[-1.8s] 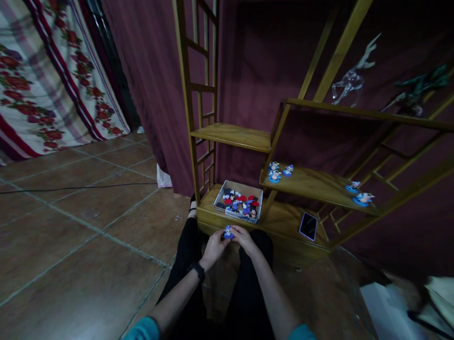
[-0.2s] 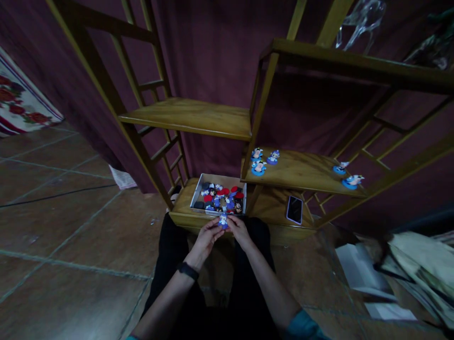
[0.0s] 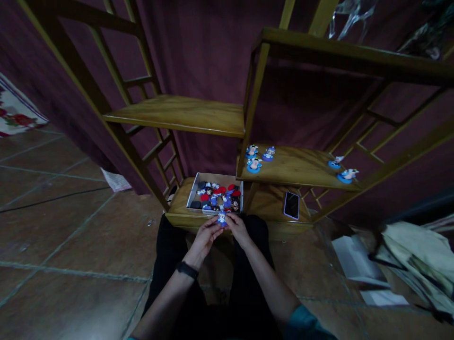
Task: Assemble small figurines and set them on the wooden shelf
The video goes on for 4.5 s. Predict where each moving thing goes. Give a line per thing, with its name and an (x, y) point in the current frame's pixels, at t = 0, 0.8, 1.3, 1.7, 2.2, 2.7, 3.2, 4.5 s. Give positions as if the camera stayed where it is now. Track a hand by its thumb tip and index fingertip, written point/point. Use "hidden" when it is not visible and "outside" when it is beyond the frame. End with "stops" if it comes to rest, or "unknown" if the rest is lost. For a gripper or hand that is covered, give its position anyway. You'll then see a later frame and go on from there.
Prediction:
purple duck figurine on round base: (222, 219) (222, 220) (223, 223) (229, 222) (237, 220) (242, 219) (244, 218) (258, 224)
left hand: (221, 227)/(219, 218) (219, 226)/(219, 219) (220, 229)/(220, 221) (226, 228)/(226, 221) (234, 228)/(234, 219) (241, 228)/(238, 218) (245, 227)/(241, 217) (253, 238)/(256, 225)
right hand: (225, 218)/(223, 215) (226, 218)/(223, 217) (227, 221)/(224, 219) (234, 220)/(231, 219) (243, 220)/(239, 218) (248, 220)/(244, 218) (249, 218)/(245, 216) (259, 230)/(257, 221)

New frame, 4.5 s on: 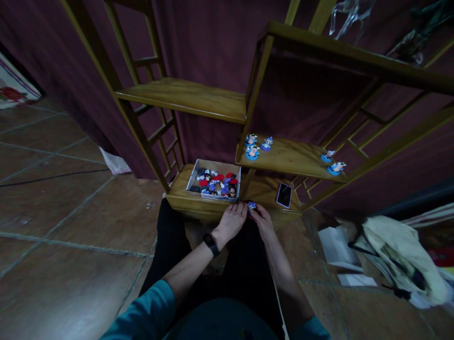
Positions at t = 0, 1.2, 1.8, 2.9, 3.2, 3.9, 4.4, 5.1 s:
purple duck figurine on round base: (252, 206) (264, 208) stops
left hand: (247, 217)/(250, 206) (265, 218)/(266, 210) (265, 220)/(266, 213) (264, 220)/(267, 214) (264, 219)/(267, 214) (264, 219)/(266, 210) stops
right hand: (252, 210)/(251, 204) (265, 211)/(265, 206) (266, 214)/(265, 210) stops

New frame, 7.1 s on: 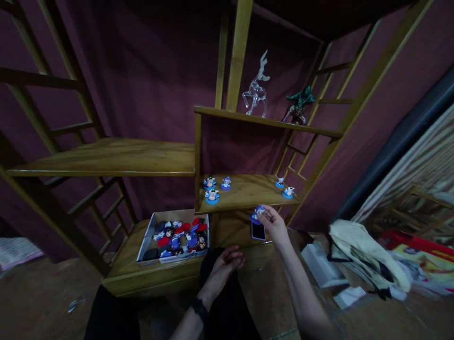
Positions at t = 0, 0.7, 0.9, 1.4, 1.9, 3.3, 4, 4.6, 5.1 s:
purple duck figurine on round base: (258, 213) (240, 185) (242, 183) (239, 184) (239, 183) (231, 196) stops
right hand: (259, 216)/(261, 207) (241, 184)/(242, 178) (241, 184)/(242, 178) (238, 185)/(239, 179) (238, 185)/(238, 179) (230, 198)/(231, 191) (232, 195)/(232, 186) (226, 185)/(226, 178) (226, 184)/(225, 179)

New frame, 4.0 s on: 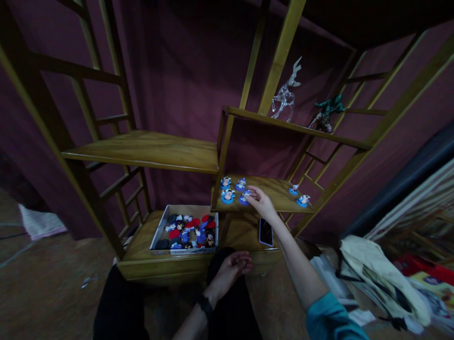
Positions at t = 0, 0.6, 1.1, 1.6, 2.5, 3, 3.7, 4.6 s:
left hand: (245, 261)/(247, 254) (244, 261)/(246, 255) (244, 260)/(246, 254) (243, 262)/(246, 255) (188, 272)/(188, 270) (172, 256)/(172, 256) (170, 236)/(175, 232) (178, 246)/(179, 241)
right hand: (248, 196)/(248, 187) (241, 185)/(241, 179) (241, 185)/(240, 179) (251, 184)/(251, 176) (195, 233)/(190, 233) (189, 238)/(183, 236) (193, 238)/(189, 240) (195, 232)/(191, 231)

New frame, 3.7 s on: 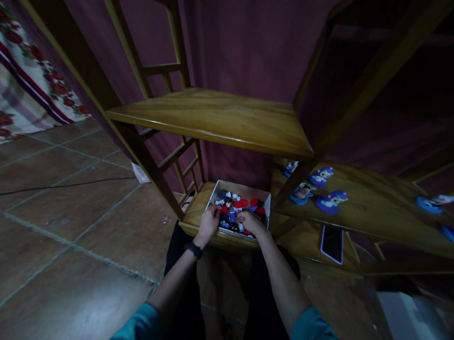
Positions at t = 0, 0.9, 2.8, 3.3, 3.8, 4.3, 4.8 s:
small white and purple duck figure: hidden hidden hidden hidden (253, 203) (243, 215) (241, 217)
round purple figurine base: hidden hidden hidden hidden (241, 212) (234, 219) (234, 222)
left hand: (219, 212)/(223, 209) (225, 224)/(227, 219) (249, 211)/(255, 209) (252, 212)/(253, 207) (240, 213)/(240, 213) (237, 223)/(235, 222) (239, 226)/(237, 225)
right hand: (241, 220)/(236, 221) (243, 215)/(239, 212) unknown

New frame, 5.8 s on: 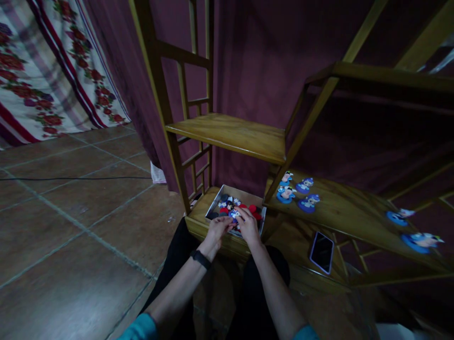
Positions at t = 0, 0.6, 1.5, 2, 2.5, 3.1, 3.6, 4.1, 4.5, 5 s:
small white and purple duck figure: (235, 213) (231, 215) (236, 224) (238, 225) (235, 230) (233, 231) (231, 234) stops
round purple figurine base: (233, 220) (231, 223) (236, 231) (238, 233) (234, 238) (233, 238) (238, 241) (238, 242) (232, 239) (229, 244)
left hand: (234, 218)/(233, 219) (229, 219)/(227, 221) (233, 228)/(233, 227) (235, 230)/(235, 225) (233, 236)/(231, 232) (230, 235)/(226, 229) (231, 243)/(229, 231) (231, 241)/(230, 235) (227, 239)/(225, 237) (226, 241)/(226, 238)
right hand: (239, 216)/(234, 207) (234, 220)/(234, 209) (241, 228)/(238, 228) (244, 230)/(241, 227) (239, 234)/(237, 236) (238, 236)/(235, 232) (235, 245)/(235, 232) (234, 245)/(234, 234) (232, 245)/(232, 234) (236, 242)/(232, 243)

